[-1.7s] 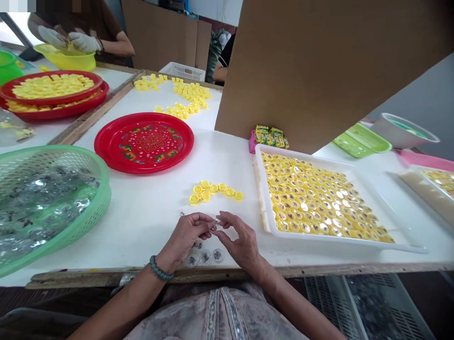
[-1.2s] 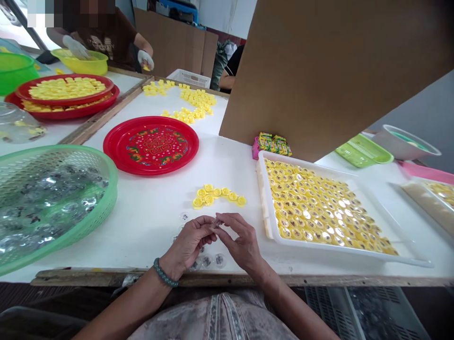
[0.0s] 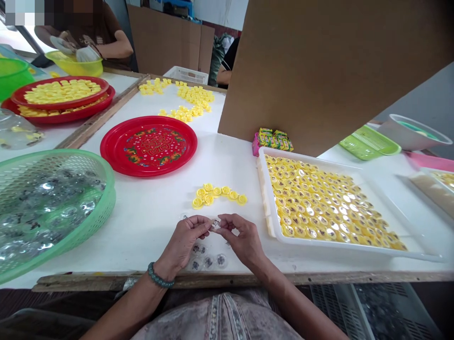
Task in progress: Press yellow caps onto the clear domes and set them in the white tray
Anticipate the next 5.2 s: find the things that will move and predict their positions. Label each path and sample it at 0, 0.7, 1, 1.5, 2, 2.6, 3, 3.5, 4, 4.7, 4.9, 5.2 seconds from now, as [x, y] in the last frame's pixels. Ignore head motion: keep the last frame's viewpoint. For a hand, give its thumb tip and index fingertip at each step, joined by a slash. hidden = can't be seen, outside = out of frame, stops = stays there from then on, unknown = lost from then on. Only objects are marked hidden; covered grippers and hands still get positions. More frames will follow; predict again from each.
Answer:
yellow cap: [196, 202] [196, 202] [196, 202] [196, 202] [196, 205] [209, 226] [213, 224] [214, 222] [213, 221] [217, 224] [225, 226] [309, 181]
clear printed dome: [216, 224] [218, 226] [217, 224] [217, 225] [226, 226] [228, 228] [222, 226] [216, 221] [213, 220] [216, 223] [223, 225] [308, 180]
left hand: [214, 223]/[213, 226] [215, 230]/[217, 223] [216, 227]/[218, 224] [209, 219]/[207, 220] [199, 208]/[197, 202] [203, 230]/[215, 218] [212, 227]/[214, 224] [209, 221]/[215, 221] [216, 224]/[216, 220] [221, 220]/[211, 215] [223, 220]/[212, 215] [221, 220]/[212, 220]
right hand: [217, 229]/[218, 219] [223, 227]/[223, 230] [224, 226]/[219, 223] [216, 230]/[214, 220] [224, 232]/[222, 222] [225, 236]/[225, 226] [221, 230]/[217, 223] [220, 222]/[212, 221] [217, 222]/[218, 224] [221, 224]/[220, 224] [228, 227]/[229, 226] [305, 183]/[303, 178]

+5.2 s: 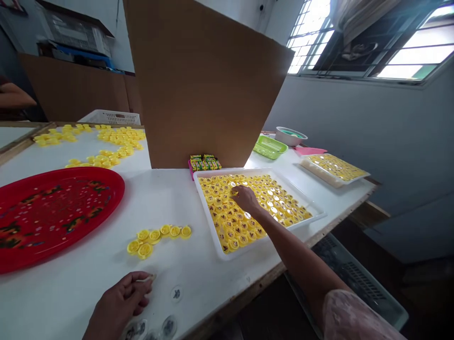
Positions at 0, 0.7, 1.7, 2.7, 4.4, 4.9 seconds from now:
yellow cap: [144, 250] [144, 250] [144, 250] [150, 258] [163, 277] [210, 229]
clear printed dome: [177, 294] [177, 294] [169, 277] [173, 261] [163, 275] [210, 228]
left hand: [153, 275]/[149, 277] [130, 262]/[131, 258] [161, 282]/[168, 277] [152, 262]/[146, 251] [165, 268]/[161, 258] [162, 265]/[161, 259]
right hand: [233, 195]/[231, 191] [203, 236]/[196, 238] [168, 280]/[168, 286] [168, 270]/[162, 259] [168, 270]/[164, 274] [215, 230]/[213, 226]

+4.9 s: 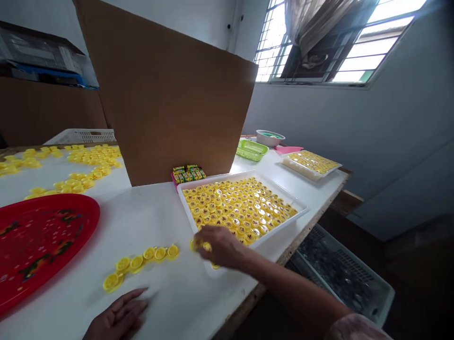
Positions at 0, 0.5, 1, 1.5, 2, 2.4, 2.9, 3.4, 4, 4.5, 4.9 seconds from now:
yellow cap: [196, 246] [223, 193] hidden hidden hidden hidden hidden hidden hidden hidden hidden
yellow cap: [112, 281] [112, 281] [112, 281] [112, 281] [112, 281] [112, 281] [112, 281] [112, 281] [109, 287] [124, 291] [130, 307]
clear printed dome: [196, 245] [223, 192] hidden hidden hidden hidden hidden hidden hidden hidden hidden
clear printed dome: outside outside outside outside [149, 329] [143, 322] [135, 329] [134, 326] [143, 303] [154, 293] [156, 293]
left hand: [143, 300]/[145, 290] [146, 294]/[143, 289] [134, 304]/[136, 302] [132, 331]/[135, 331] outside/[143, 328] [127, 334]/[134, 332] [122, 327]/[126, 335] [125, 326]/outside [117, 295]/[115, 287] [124, 292]/[113, 292] [108, 325]/[122, 296]
right hand: [200, 246]/[199, 242] [224, 193]/[226, 194] [171, 305]/[163, 308] outside outside/[142, 331] [146, 322]/[142, 326] outside/[121, 320] [131, 337]/[117, 327] [136, 323]/[134, 310] [144, 311]/[143, 296] [144, 316]/[148, 300]

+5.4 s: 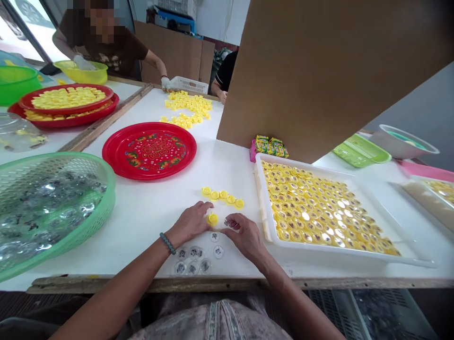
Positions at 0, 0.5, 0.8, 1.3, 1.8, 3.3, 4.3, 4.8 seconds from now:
yellow cap: [213, 219] [215, 219] [215, 218] [216, 217] [216, 218] [298, 187] [302, 173] [303, 171]
clear printed dome: [228, 223] [225, 219] [217, 217] [216, 216] [216, 217] [301, 186] [303, 172] [303, 170]
left hand: [210, 224]/[215, 210] [214, 222]/[219, 218] [214, 220]/[217, 217] [212, 219]/[217, 216] [218, 218]/[217, 218] unknown
right hand: [225, 229]/[227, 223] [225, 225]/[222, 217] [222, 221]/[217, 216] [220, 220]/[217, 218] [218, 221]/[216, 219] [299, 191]/[297, 186] [303, 177]/[303, 176] [305, 175]/[304, 177]

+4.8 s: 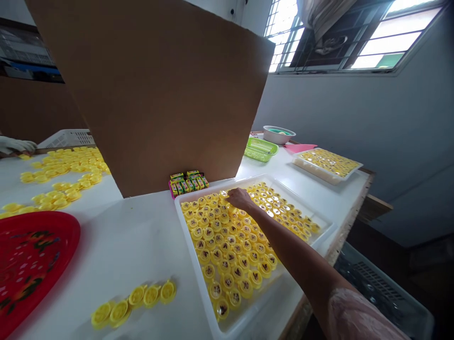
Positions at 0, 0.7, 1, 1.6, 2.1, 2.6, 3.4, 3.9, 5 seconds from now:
yellow cap: [167, 292] [167, 292] [164, 296] outside outside outside outside outside outside
right hand: [230, 199]/[230, 200] [200, 252]/[191, 244] [162, 318]/[153, 310] outside outside outside outside outside outside

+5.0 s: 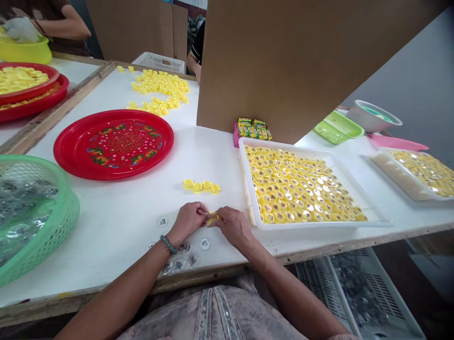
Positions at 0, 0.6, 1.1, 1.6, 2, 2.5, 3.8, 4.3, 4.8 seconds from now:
yellow cap: [212, 219] [219, 219] [300, 157] [296, 156] hidden hidden hidden hidden hidden
yellow cap: [188, 184] [188, 184] [188, 184] [188, 184] [188, 184] [188, 189] [189, 209] stops
clear printed dome: [213, 218] [219, 219] [299, 157] [295, 155] hidden hidden hidden hidden hidden
clear printed dome: [205, 244] [205, 244] [205, 244] [205, 244] [205, 244] [211, 233] [204, 219] stops
right hand: [214, 219]/[218, 220] [218, 227]/[221, 222] [298, 158]/[301, 157] [297, 155]/[301, 150] [220, 241]/[208, 233] [214, 234]/[210, 235] [208, 221]/[207, 220] [206, 227]/[208, 232] [200, 227]/[199, 217]

